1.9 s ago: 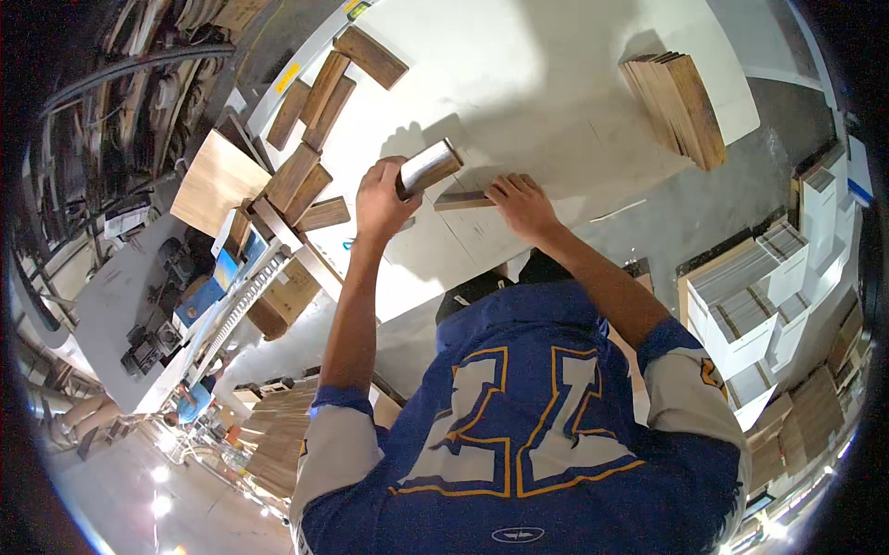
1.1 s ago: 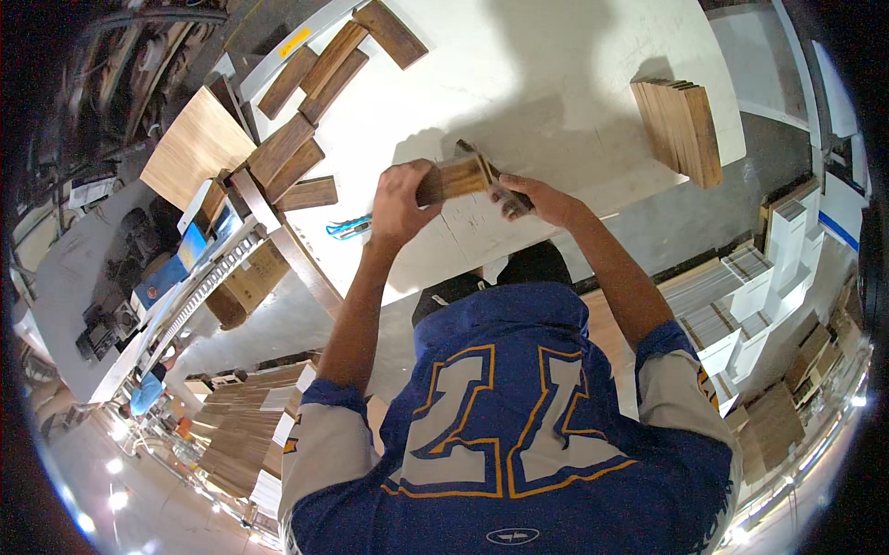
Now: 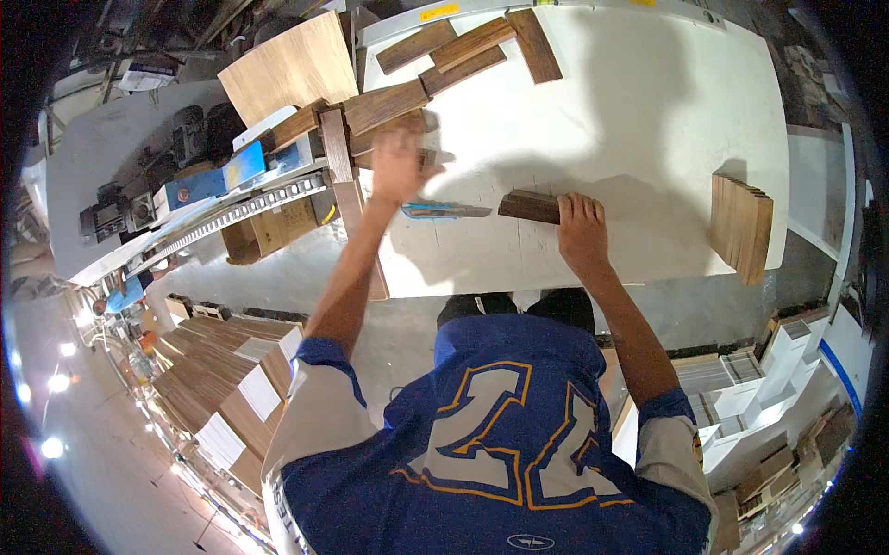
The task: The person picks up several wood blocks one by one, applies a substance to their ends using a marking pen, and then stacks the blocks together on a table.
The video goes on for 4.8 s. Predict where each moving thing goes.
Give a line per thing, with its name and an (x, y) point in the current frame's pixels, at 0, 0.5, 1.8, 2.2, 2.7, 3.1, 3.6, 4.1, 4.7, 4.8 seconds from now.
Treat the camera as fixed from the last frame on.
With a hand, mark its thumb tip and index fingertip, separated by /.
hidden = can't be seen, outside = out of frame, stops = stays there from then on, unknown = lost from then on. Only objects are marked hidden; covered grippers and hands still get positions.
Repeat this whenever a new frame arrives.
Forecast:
brown wood block: (385, 104) (407, 111) (535, 171) (566, 119) stops
brown wood block: (392, 129) (392, 129) (433, 166) (451, 161) (451, 161) hidden hidden hidden hidden hidden
brown wood block: (472, 43) (472, 43) (472, 43) (477, 39) (488, 67) (502, 117) (435, 165) (435, 165) hidden hidden
brown wood block: (464, 71) (464, 71) (464, 71) (498, 57) hidden hidden hidden hidden hidden hidden
brown wood block: (415, 46) (415, 46) (415, 46) (415, 46) (415, 46) (415, 46) (415, 46) (476, 76) (439, 162) (452, 157)
left hand: (447, 166)/(423, 119) (416, 152)/(408, 85) (518, 167)/(515, 156) (508, 70)/(478, 49) (502, 89)/(464, 60) (502, 148)/(483, 107) (463, 87)/(440, 67) (474, 102)/(459, 67) (436, 178)/(427, 137) (449, 176)/(435, 140)
right hand: (567, 217)/(565, 194) (554, 212)/(549, 189) (536, 209)/(531, 178) (535, 210)/(532, 186) (534, 212)/(529, 189) (531, 219)/(525, 197) (525, 236)/(529, 191) (522, 236)/(525, 188) (523, 235)/(533, 181) (522, 235)/(532, 181)

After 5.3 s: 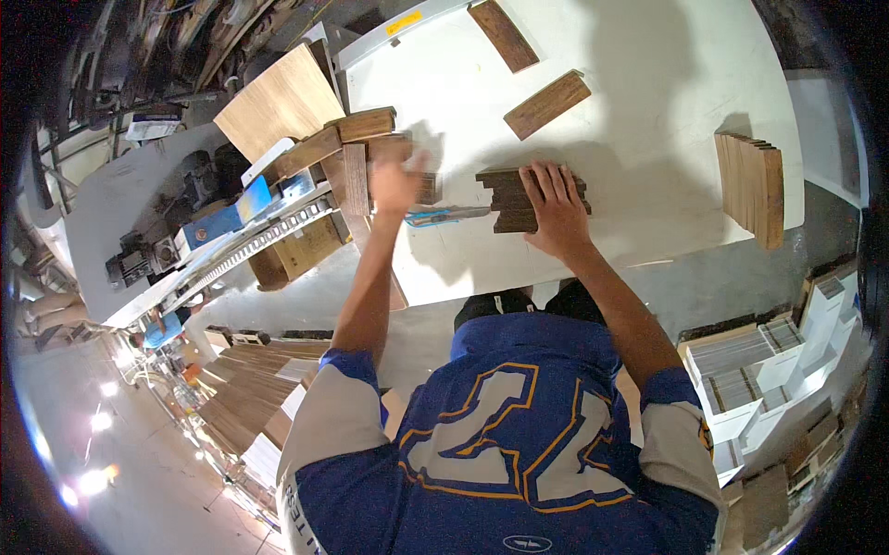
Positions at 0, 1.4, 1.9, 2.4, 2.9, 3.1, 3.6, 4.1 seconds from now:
stack of dark wood blocks: (529, 200) (560, 217) (553, 211) (554, 212) (563, 212) stops
glossy brown wood block: hidden (491, 166) (510, 159) (500, 167) stops
left hand: (431, 151)/(413, 146) (553, 171)/(552, 150) (493, 166)/(487, 146) (519, 191)/(509, 163) (526, 204)/(516, 174) (526, 204)/(517, 174) (543, 203)/(527, 162) (504, 217)/(484, 187)
right hand: (529, 227)/(524, 164) (552, 244)/(554, 188) (551, 245)/(550, 184) (567, 249)/(584, 186) (618, 226)/(621, 186) (626, 226)/(620, 186) (570, 246)/(612, 179) (570, 243)/(566, 175)

